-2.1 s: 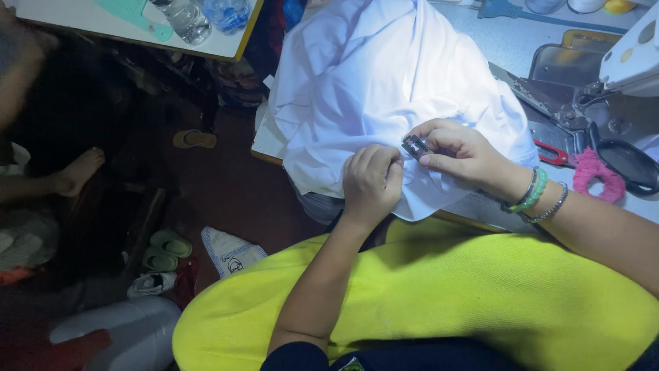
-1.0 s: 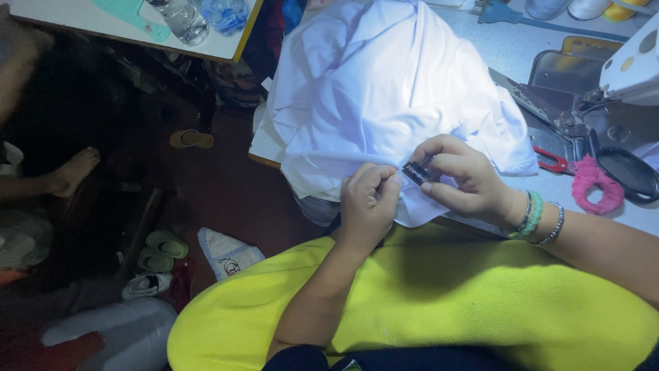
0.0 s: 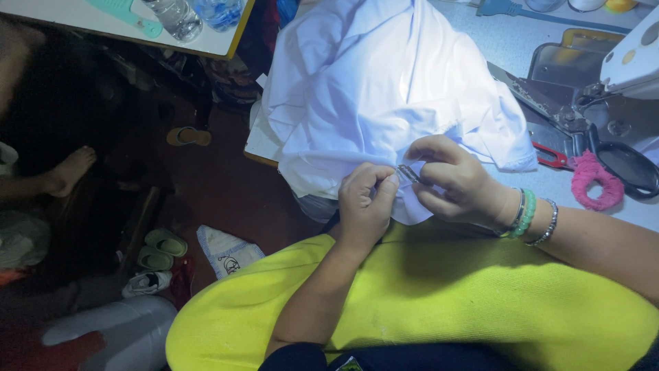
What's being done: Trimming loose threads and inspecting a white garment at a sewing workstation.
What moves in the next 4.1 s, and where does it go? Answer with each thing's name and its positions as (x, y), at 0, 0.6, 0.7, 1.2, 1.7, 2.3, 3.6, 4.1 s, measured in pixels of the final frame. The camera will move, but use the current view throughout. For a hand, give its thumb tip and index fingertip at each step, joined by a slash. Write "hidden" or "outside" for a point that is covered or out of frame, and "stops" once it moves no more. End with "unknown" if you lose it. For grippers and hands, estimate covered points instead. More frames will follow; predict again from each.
right hand: (415, 180)/(433, 188) (417, 172)/(435, 178) (414, 174)/(431, 177) (411, 172)/(427, 174) (422, 178)/(444, 184) (410, 180)/(430, 186) (415, 173)/(431, 179) (410, 176)/(427, 178)

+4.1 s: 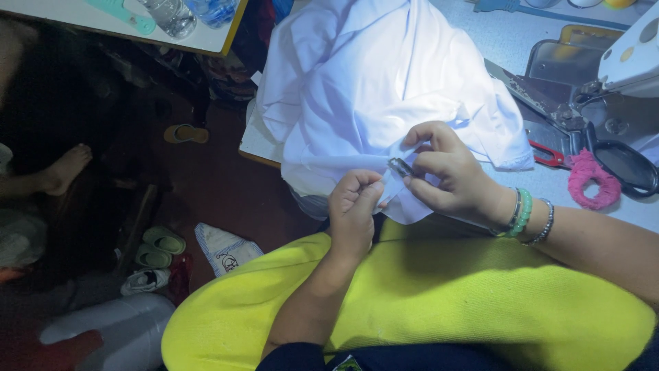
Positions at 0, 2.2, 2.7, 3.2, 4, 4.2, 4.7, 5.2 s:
metal razor blade: (402, 168) (385, 126) (370, 178) (369, 180) (357, 190) (353, 190) (353, 189) (363, 185)
white garment: (381, 101) (379, 110) (379, 114) (377, 115) (378, 114) (377, 113) (379, 111) (381, 109)
right hand: (405, 177)/(423, 178) (380, 141)/(389, 149) (363, 189)/(370, 195) (364, 192)/(385, 207) (360, 203)/(372, 213) (358, 203)/(370, 214) (355, 201)/(368, 212) (364, 197)/(378, 208)

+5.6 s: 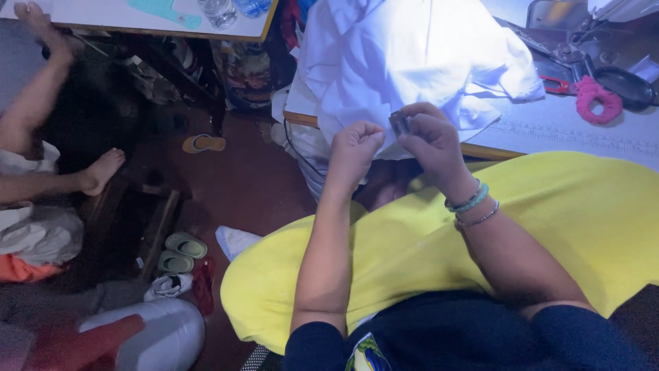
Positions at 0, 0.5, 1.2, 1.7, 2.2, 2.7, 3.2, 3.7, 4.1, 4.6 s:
metal razor blade: (398, 125) (397, 126) (395, 127) (414, 110) (474, 116) outside outside (577, 100) (557, 122) (535, 131)
white garment: (409, 66) (408, 66) (408, 66) (409, 62) (395, 64) (395, 64) (395, 64) (408, 64) stops
white fabric strip: hidden hidden hidden (351, 153) (337, 163) (363, 146) (482, 112) (550, 105) (540, 127) (531, 141)
left hand: (381, 135)/(384, 133) (378, 131)/(381, 128) (379, 131)/(381, 129) (348, 126)/(350, 126) (308, 121)/(298, 115) (345, 123)/(345, 116) (489, 115)/(486, 99) (540, 107)/(546, 113) (527, 126)/(537, 132) (523, 131)/(531, 138)
right hand: (399, 137)/(414, 142) (400, 137)/(411, 144) (399, 138)/(408, 145) (413, 122)/(422, 134) (482, 128)/(486, 130) outside outside (593, 109)/(578, 113) (578, 118)/(570, 117) (550, 132)/(549, 119)

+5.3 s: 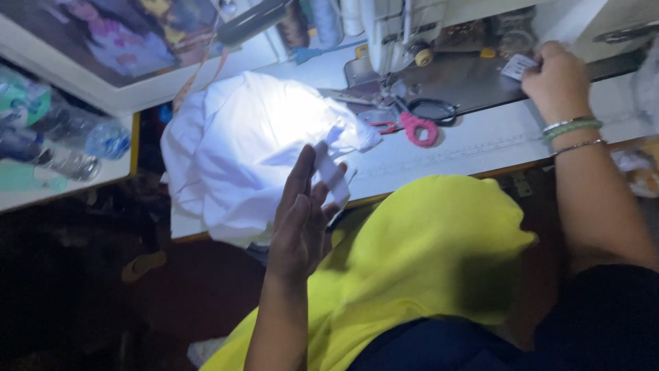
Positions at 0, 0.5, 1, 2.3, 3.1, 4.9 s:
white fabric strip: (332, 173) (340, 152) (539, 174) (452, 231) (591, 215) hidden
yellow fleece cloth: (402, 263) (402, 263) (402, 263) (402, 263) (402, 263) (311, 306)
left hand: (304, 195)/(308, 150) (234, 235)/(277, 124) (418, 269)/(413, 265) (411, 250)/(406, 245) (469, 284)/(472, 252) (211, 356)/(211, 354)
right hand: (533, 69)/(535, 64) (374, 232)/(373, 214) (600, 136)/(602, 121) (462, 255)/(460, 228) (605, 218)/(635, 200) unknown

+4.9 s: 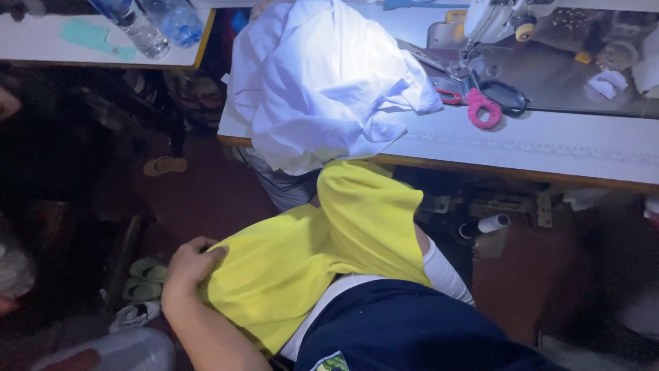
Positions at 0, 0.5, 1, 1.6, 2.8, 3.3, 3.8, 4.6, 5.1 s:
white garment: (321, 85) (321, 85) (321, 85) (321, 85) (321, 85) (321, 85) (321, 85) (306, 78) (303, 69)
yellow fleece cloth: (314, 247) (310, 235) (327, 217) (351, 226) (374, 234) (354, 236) (365, 209) stops
scissors with pink and black handles: (474, 91) (474, 91) (474, 91) (474, 91) (474, 91) (474, 91) (474, 91) (474, 86) (518, 138)
left hand: (223, 250)/(222, 250) (184, 235)/(186, 237) (254, 228)/(251, 224) (274, 268)/(276, 272) (294, 224)/(294, 208) (294, 227)/(296, 235) (336, 139)/(329, 122) (310, 75)/(294, 38) (309, 67)/(289, 36)

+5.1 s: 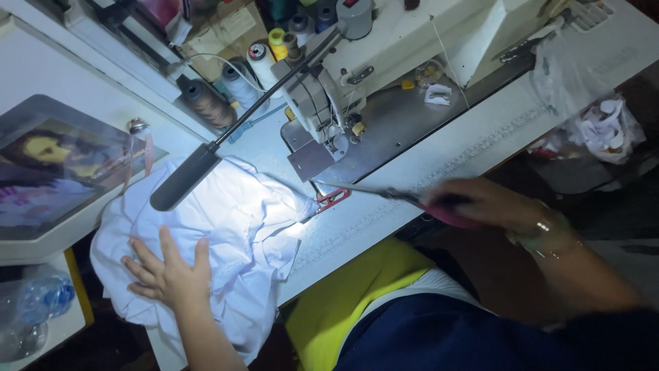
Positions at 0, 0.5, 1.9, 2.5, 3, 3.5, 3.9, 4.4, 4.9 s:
scissors with pink and black handles: (422, 201) (542, 156) hidden hidden hidden hidden hidden hidden hidden
red thread snips: (331, 199) (331, 199) (331, 193) (275, 203) (284, 196) stops
blue long-handled brush: (252, 122) (252, 122) hidden hidden (238, 116) (265, 30) (271, 15) (266, 13) (249, 22)
left hand: (204, 242)/(164, 228) (204, 242)/(163, 228) (227, 317)/(207, 315) (211, 340)/(191, 318) (221, 308)/(210, 284) (221, 308)/(207, 284) (218, 306)/(207, 285) stops
right hand: (454, 213)/(426, 202) (541, 179)/(535, 152) (347, 184)/(332, 188) (279, 198)/(266, 179) (244, 124)/(244, 118) (229, 56)/(193, 39) (226, 38)/(209, 43) (218, 40)/(201, 42) (213, 55)/(176, 44)

